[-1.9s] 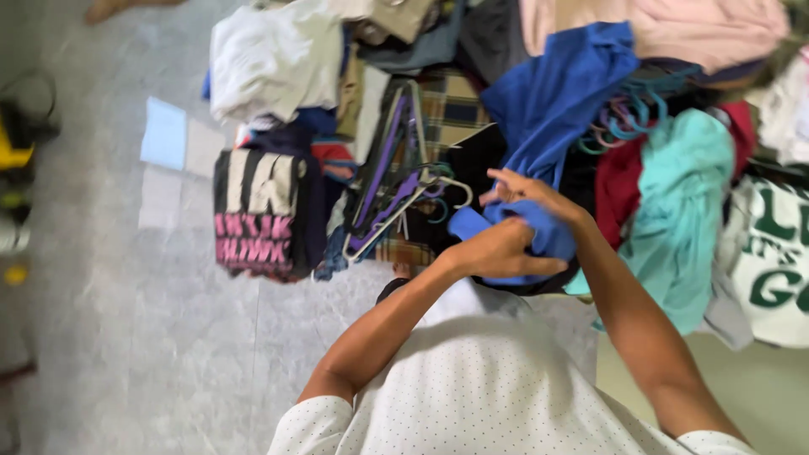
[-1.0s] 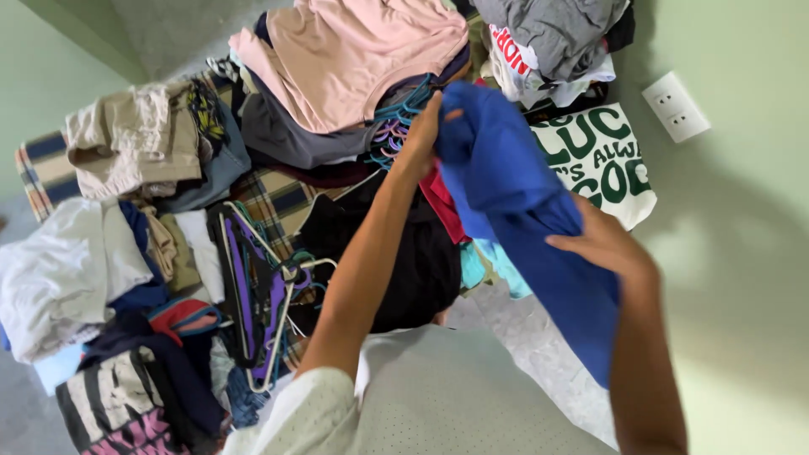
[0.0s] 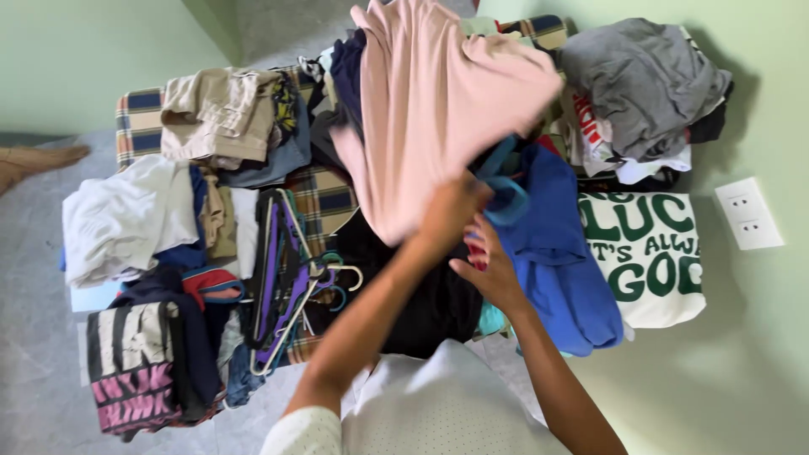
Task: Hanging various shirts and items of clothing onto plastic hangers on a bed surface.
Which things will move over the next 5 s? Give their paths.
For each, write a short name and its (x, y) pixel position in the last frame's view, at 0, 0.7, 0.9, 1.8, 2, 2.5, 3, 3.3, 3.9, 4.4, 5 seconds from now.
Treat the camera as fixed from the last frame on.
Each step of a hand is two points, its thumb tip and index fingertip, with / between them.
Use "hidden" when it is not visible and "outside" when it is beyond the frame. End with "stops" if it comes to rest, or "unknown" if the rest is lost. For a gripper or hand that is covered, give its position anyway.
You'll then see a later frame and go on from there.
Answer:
light pink shirt: (423, 114) (388, 246) (387, 251) (379, 228) (366, 232) (372, 234) (357, 255) (363, 255) (532, 274) (518, 252) (518, 252)
teal plastic hanger: (496, 171) (481, 298) (472, 307) (387, 232) (339, 220) (313, 208) (260, 278) stops
navy shirt: (346, 70) (346, 70) (346, 70) (346, 70) (346, 70) (346, 70) (346, 70) (346, 70) (346, 70) (346, 70) (401, 125)
teal plastic hanger: hidden hidden hidden (442, 155) (442, 155) (442, 155) (442, 155) (442, 155) (442, 155) (444, 144) (456, 194)
left hand: (486, 192)/(478, 195) (402, 248)/(385, 227) (394, 263)/(386, 258) (410, 283)/(413, 287) (362, 265)/(373, 277) (396, 356)/(389, 357) (359, 318)/(361, 310) (320, 235)/(342, 232) (505, 174)/(520, 166) (436, 158)/(429, 129) (442, 199)/(428, 194)
right hand: (459, 263)/(474, 226) (490, 354)/(481, 333) (464, 342)/(463, 330) (386, 244)/(379, 248) (360, 267)/(354, 255) (320, 223)/(317, 225) (364, 267)/(367, 245) (450, 254)/(444, 244) (543, 320)/(563, 281) (486, 276)/(482, 260) (456, 258)/(452, 245)

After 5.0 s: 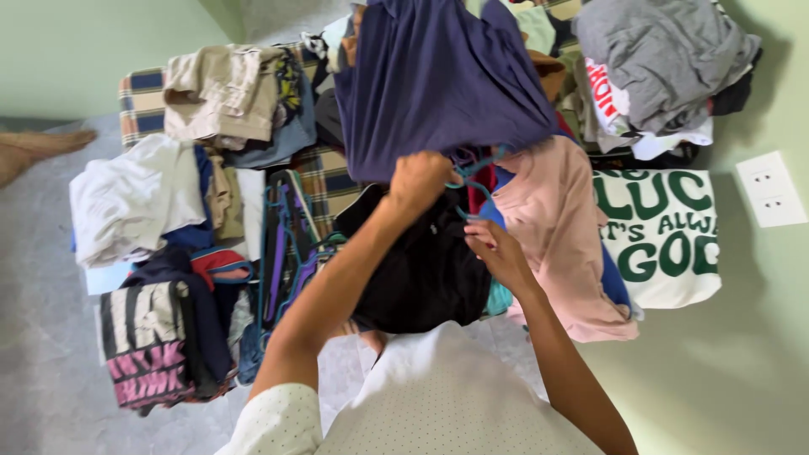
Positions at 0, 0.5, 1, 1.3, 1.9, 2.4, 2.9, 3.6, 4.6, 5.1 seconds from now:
navy shirt: (436, 95) (403, 226) (394, 290) (357, 254) (371, 261) (392, 248) (365, 236) (370, 242) (364, 237) (375, 220)
teal plastic hanger: (474, 174) (504, 263) (490, 263) (450, 258) (444, 249) (468, 228) (412, 171) (363, 167) (475, 131) (504, 132)
left hand: (458, 179)/(444, 175) (480, 291)/(479, 287) (372, 237)/(360, 219) (356, 246)/(355, 241) (289, 214)/(292, 216) (323, 207)/(324, 206) (419, 265)/(416, 254) (354, 266)/(343, 259) (339, 244)/(329, 231) (377, 225)/(374, 222)
right hand: (472, 240)/(468, 227) (476, 256)/(504, 218) (466, 261)/(439, 236) (422, 270)/(407, 260) (441, 263)/(429, 255) (466, 251)/(457, 244) (416, 192)/(402, 186) (344, 216)/(351, 233) (446, 161)/(440, 188) (454, 177)/(454, 205)

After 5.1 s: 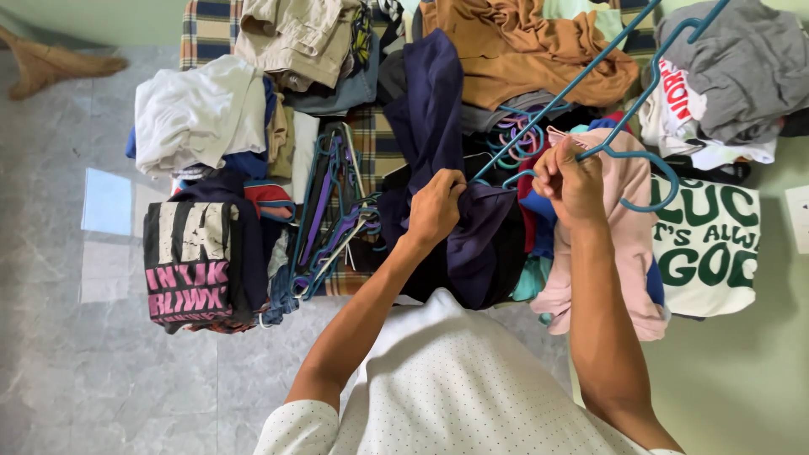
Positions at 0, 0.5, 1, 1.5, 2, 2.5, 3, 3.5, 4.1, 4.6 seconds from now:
navy shirt: (455, 183) (444, 187) (462, 177) (475, 230) (639, 245) (633, 205) (657, 209) stops
teal plastic hanger: (600, 114) (545, 126) (349, 221) (347, 205) stops
brown shirt: (525, 53) (525, 53) (525, 53) (525, 53) (525, 53) (525, 53) (525, 53) (525, 53) (525, 53) outside
teal plastic hanger: (542, 115) (542, 115) (542, 115) (542, 115) (542, 115) (542, 115) (542, 115) (542, 115) (553, 98) (558, 97)
black collared shirt: (427, 272) (427, 272) (427, 272) (427, 272) (427, 272) (427, 272) (498, 232) (479, 228) (461, 268) (461, 268)
left hand: (462, 186)/(460, 182) (448, 234)/(453, 230) (431, 253)/(438, 254) (500, 278)/(510, 279) (619, 128)/(643, 145) (546, 162)/(539, 136) (448, 202)/(440, 196) (430, 191)/(426, 162) (528, 123)/(533, 97) (546, 94)/(533, 99)
right hand: (567, 140)/(554, 171) (547, 129)/(546, 152) (360, 201)/(346, 220) (478, 206)/(462, 208) (648, 307)/(667, 272) (659, 255)/(711, 225) (558, 234)/(554, 227) (511, 195)/(516, 176) (565, 112)/(570, 113) (606, 90)/(588, 87)

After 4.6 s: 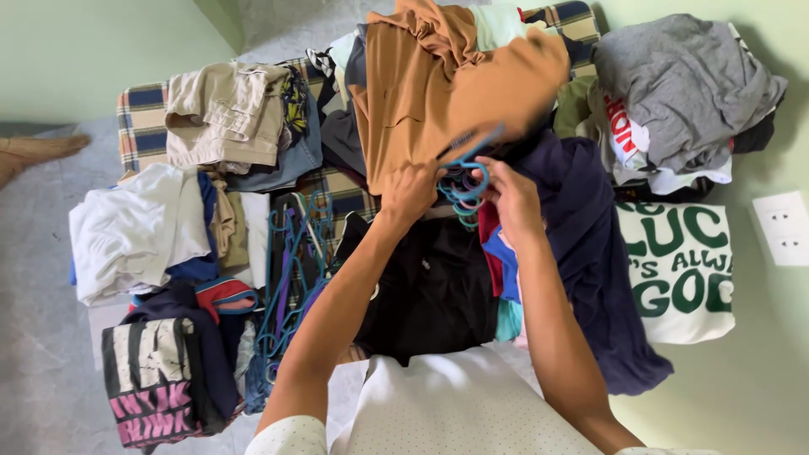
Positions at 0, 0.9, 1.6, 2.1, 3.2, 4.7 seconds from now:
brown shirt: (442, 95) (411, 341) (453, 336) (456, 321) (411, 270) (616, 437)
teal plastic hanger: (468, 158) (500, 346) (503, 302) (518, 299) (407, 242) (311, 285)
left hand: (444, 170)/(433, 173) (400, 320)/(401, 301) (378, 271)/(377, 269) (364, 264)/(366, 262) (436, 330)/(435, 328) (589, 441)/(605, 383)
right hand: (499, 167)/(482, 163) (481, 363)/(471, 336) (525, 335)/(504, 322) (550, 326)/(534, 317) (437, 230)/(435, 215) outside

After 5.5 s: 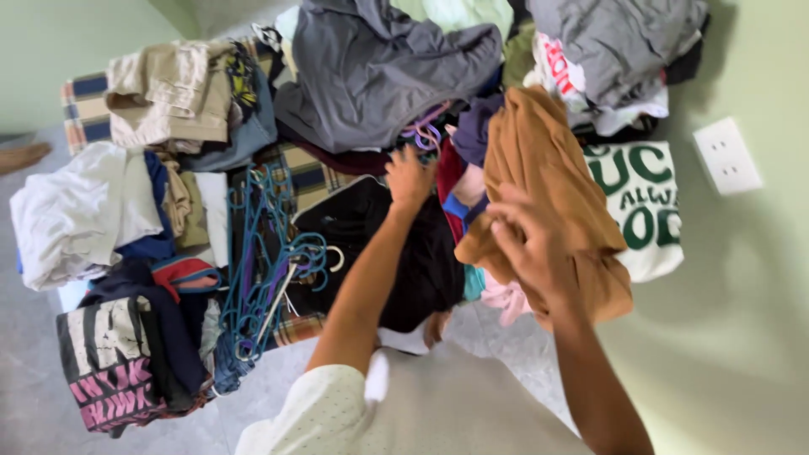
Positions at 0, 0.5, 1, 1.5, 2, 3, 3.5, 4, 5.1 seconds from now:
dark gray garment: (379, 76) (373, 81) (387, 154) (424, 301) (405, 285) (405, 241) (390, 230) (416, 248) (572, 190)
pink plastic hanger: (425, 124) (418, 129) (451, 207) (487, 294) (435, 254) (309, 220) (253, 256) stops
purple plastic hanger: hidden hidden hidden (376, 138) (376, 138) (376, 138) (376, 138) (376, 138) (402, 99)
left hand: (434, 161)/(413, 148) (421, 155)/(414, 163) (477, 250)/(463, 253) (387, 281)/(382, 267) (296, 220)/(306, 229) (399, 290)/(409, 285) (370, 299)/(378, 281) (331, 186)/(360, 186) (420, 252)/(428, 249)
right hand: (498, 225)/(495, 207) (473, 208)/(464, 199) (453, 226)/(445, 195) (492, 324)/(475, 315) (450, 269)/(447, 265) (327, 203)/(317, 208) (271, 297)/(267, 296) (487, 268)/(480, 276) (421, 118)/(422, 123)

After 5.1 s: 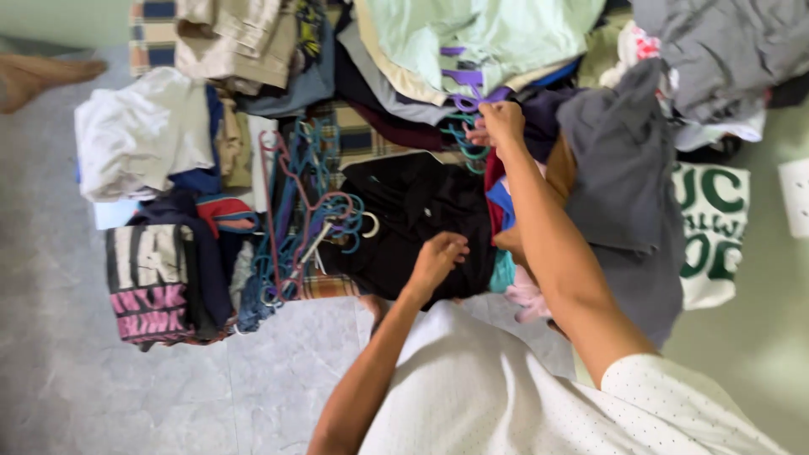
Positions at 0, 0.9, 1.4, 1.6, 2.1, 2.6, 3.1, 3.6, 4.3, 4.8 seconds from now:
mint green shirt: (487, 35) (479, 30) (455, 106) (427, 107) (321, 196) (311, 254) (176, 380) outside outside (8, 206)
purple plastic hanger: (465, 81) (478, 81) (441, 115) (382, 116) (227, 141) (236, 190) (98, 338) outside (14, 214) (28, 147)
left hand: (457, 242)/(464, 240) (404, 181)/(387, 138) (425, 195)/(422, 168) (402, 201)/(398, 183) (260, 261)/(278, 243) (195, 322)/(234, 280) (82, 453)/(122, 413) outside (11, 309)/outside outside
right hand: (481, 104)/(480, 110) (500, 118)/(487, 104) (530, 140)/(509, 164) (494, 144)/(501, 120) (399, 159)/(393, 151) (407, 264)/(390, 246) (266, 354)/(254, 324) (78, 382)/(96, 352) (0, 261)/(12, 243) (19, 182)/(30, 177)

